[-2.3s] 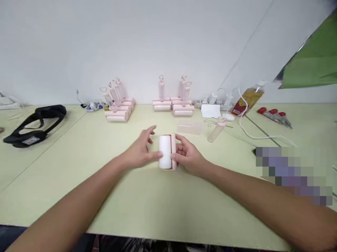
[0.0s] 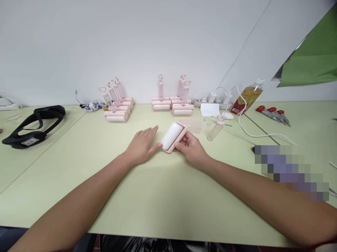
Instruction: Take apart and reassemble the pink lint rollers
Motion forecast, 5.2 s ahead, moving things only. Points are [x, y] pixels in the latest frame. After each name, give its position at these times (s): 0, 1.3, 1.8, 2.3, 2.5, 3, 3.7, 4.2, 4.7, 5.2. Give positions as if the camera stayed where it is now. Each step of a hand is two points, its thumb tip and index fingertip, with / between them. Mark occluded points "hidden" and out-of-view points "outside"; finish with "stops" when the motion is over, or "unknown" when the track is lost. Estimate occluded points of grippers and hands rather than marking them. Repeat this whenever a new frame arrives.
pink lint roller head with white roll: [173, 137] [156, 140] stops
clear pink handle tube: [214, 131] [215, 129] [204, 134] [194, 139] [188, 138] [192, 138] [182, 159] [182, 168] [182, 172] [179, 140]
pink heart-loop handle cap: [220, 120] [218, 121] [183, 148] [183, 148] [183, 148] [178, 152] [171, 158] [175, 168] [176, 173] [164, 147]
left hand: [162, 146]/[160, 128] [158, 141]/[157, 135] [158, 142]/[158, 136] [170, 149]/[171, 140] [183, 156]/[178, 144] [187, 151]/[181, 150] [171, 161]/[166, 161] [170, 171]/[166, 172] [171, 177]/[167, 177] [168, 150]/[163, 158]
right hand: [174, 143]/[175, 134] [210, 123]/[208, 121] [191, 145]/[189, 139] [201, 127]/[208, 127] [193, 131]/[197, 130] [201, 128]/[203, 128] [184, 165]/[178, 160] [179, 174]/[187, 172] [179, 178]/[187, 176] [189, 142]/[188, 140]

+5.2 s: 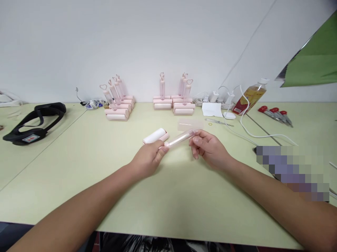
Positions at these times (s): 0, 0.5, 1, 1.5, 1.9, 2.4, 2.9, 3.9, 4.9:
pink lint roller head with white roll: [156, 137] [158, 138] [167, 140] [168, 142] [169, 142] [171, 145] [173, 141] [173, 133] [178, 130]
clear pink handle tube: [180, 139] [191, 149] [180, 151] [179, 153] [180, 152] [181, 154] [182, 147] [180, 143] [184, 141]
pink heart-loop handle cap: [165, 146] [194, 165] hidden hidden hidden hidden hidden hidden hidden
translucent pink roller cover: [190, 125] [190, 125] [190, 125] [190, 125] [190, 125] [190, 125] [194, 125] [158, 111] [171, 126]
left hand: [169, 150]/[164, 158] [159, 143]/[153, 136] [165, 142]/[163, 144] [167, 144]/[166, 145] [169, 148]/[167, 147] [172, 151]/[171, 148] [190, 125]/[189, 114] [163, 115]/[161, 105] [169, 133]/[169, 115]
right hand: [190, 142]/[189, 140] [189, 141]/[184, 143] [181, 159]/[178, 155] [180, 159]/[178, 153] [181, 158]/[177, 151] [181, 158]/[177, 153] [183, 151]/[186, 158] [183, 151]/[179, 140] [186, 148]/[181, 136]

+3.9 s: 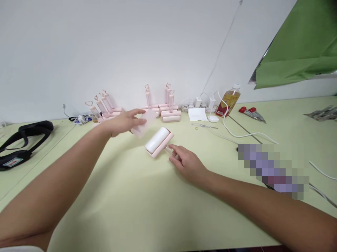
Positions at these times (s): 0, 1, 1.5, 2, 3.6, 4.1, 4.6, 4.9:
pink lint roller head with white roll: [160, 142] [164, 139] [161, 141] [164, 139] [151, 118] stops
clear pink handle tube: [170, 150] [173, 148] [171, 149] [175, 149] [149, 105] stops
translucent pink roller cover: [144, 122] [158, 134] [146, 124] [160, 136] [152, 121] stops
pink lint roller frame with handle: [109, 120] [109, 120] [109, 120] [109, 120] [109, 120] [113, 119] [149, 131] [153, 132]
pink lint roller with heart-loop handle: [102, 120] [102, 120] [102, 120] [102, 120] [102, 120] [112, 125] [153, 139] [169, 145]
translucent pink roller cover: [105, 131] [105, 131] [105, 131] [105, 131] hidden [111, 130] [153, 144] [169, 150]
left hand: [148, 126]/[148, 116] [156, 142]/[156, 124] [146, 132]/[147, 121] [162, 148]/[161, 131] [108, 114]/[96, 113] [116, 116]/[114, 120] [158, 135]/[151, 133] [162, 135]/[161, 135]
right hand: [172, 158]/[168, 147] [175, 155]/[170, 143] [174, 155]/[168, 145] [174, 154]/[170, 143] [170, 155]/[166, 152] [170, 157]/[167, 154] [174, 154]/[170, 144] [175, 152]/[173, 139]

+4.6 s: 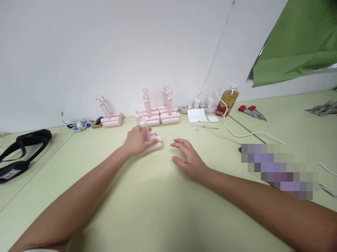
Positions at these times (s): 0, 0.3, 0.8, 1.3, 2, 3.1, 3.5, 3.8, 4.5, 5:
pink lint roller frame with handle: [149, 135] [152, 136] [145, 143] [146, 145] [147, 159] [149, 168] stops
pink lint roller with heart-loop handle: [153, 143] [170, 149] [175, 143] [178, 135] [180, 135] [180, 135] [180, 132] [164, 149] [159, 115] [151, 117]
translucent pink roller cover: hidden hidden [152, 150] [151, 151] [147, 148] [146, 146] stops
translucent pink roller cover: [153, 148] [170, 154] [174, 147] [176, 138] [179, 139] [179, 139] [179, 137] [165, 143] [175, 142] [182, 148]
left hand: [158, 139]/[151, 137] [162, 139]/[161, 138] [149, 150]/[154, 142] [140, 152]/[152, 148] [142, 152]/[140, 143] [140, 152]/[144, 145] [149, 161]/[149, 154] [153, 156]/[150, 135] [152, 122]/[150, 118] [147, 120]/[144, 120]
right hand: [175, 157]/[170, 147] [176, 156]/[173, 143] [180, 148]/[177, 136] [183, 142]/[183, 135] [159, 167]/[160, 146] [158, 171]/[154, 162] [180, 139]/[183, 130] [171, 155]/[171, 141] [183, 128]/[183, 136] [186, 130]/[186, 132]

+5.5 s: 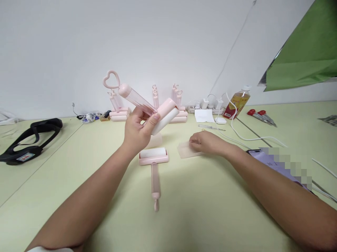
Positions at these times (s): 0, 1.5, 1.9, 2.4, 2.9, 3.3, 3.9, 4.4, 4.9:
pink lint roller frame with handle: [154, 161] [154, 161] [154, 161] [156, 175] [159, 184] [159, 184] [158, 184] [160, 182] [158, 181]
pink lint roller with heart-loop handle: [164, 113] [183, 146] [194, 155] [188, 151] stops
translucent pink roller cover: [189, 149] [183, 134] [186, 136] [182, 137] stops
white adhesive roll: [153, 153] [153, 153] [153, 153] [156, 161] [161, 169] [160, 168] [160, 167] [161, 165] [161, 158]
left hand: [159, 115]/[154, 116] [188, 151]/[185, 149] [191, 164]/[191, 157] [163, 171]/[158, 163] [171, 177]/[163, 172] [169, 173]/[164, 169] [169, 175]/[162, 172] [170, 170]/[163, 171] [169, 162]/[166, 165]
right hand: [193, 145]/[193, 148] [192, 134]/[189, 136] [196, 129]/[194, 131] [177, 175]/[175, 173] [167, 177]/[173, 164] [167, 175]/[174, 165] [167, 173]/[175, 166] [169, 168]/[177, 162] [170, 160]/[179, 161]

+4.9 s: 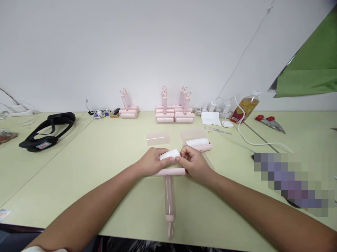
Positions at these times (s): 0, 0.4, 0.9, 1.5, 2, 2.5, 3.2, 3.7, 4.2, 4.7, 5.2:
pink lint roller frame with handle: [168, 173] [164, 175] [164, 175] [164, 175] [164, 175] [164, 175] [164, 175] [164, 175] [164, 175] [164, 175] [161, 149]
white adhesive roll: [169, 155] [168, 154] [168, 153] [167, 157] [168, 155] [162, 154] [163, 155] [134, 135] [141, 134] stops
round pink end plug: hidden hidden hidden [183, 157] [183, 155] [178, 155] [179, 154] [178, 154] [178, 154] [172, 152] [171, 152]
left hand: [176, 159]/[172, 162] [165, 163]/[167, 148] [157, 155]/[160, 147] [156, 157]/[160, 150] [157, 155]/[158, 150] [152, 155]/[156, 148] [153, 153]/[159, 154] [131, 126]/[126, 129] [136, 123]/[132, 125] [156, 149]/[153, 151] [160, 150]/[154, 155]
right hand: [176, 158]/[185, 160] [179, 157]/[176, 149] [179, 153]/[176, 147] [178, 157]/[177, 153] [180, 155]/[177, 151] [183, 157]/[177, 150] [181, 157]/[177, 150] [179, 156]/[177, 150] [183, 156]/[180, 151] [181, 157]/[178, 150] [177, 160]/[173, 153]

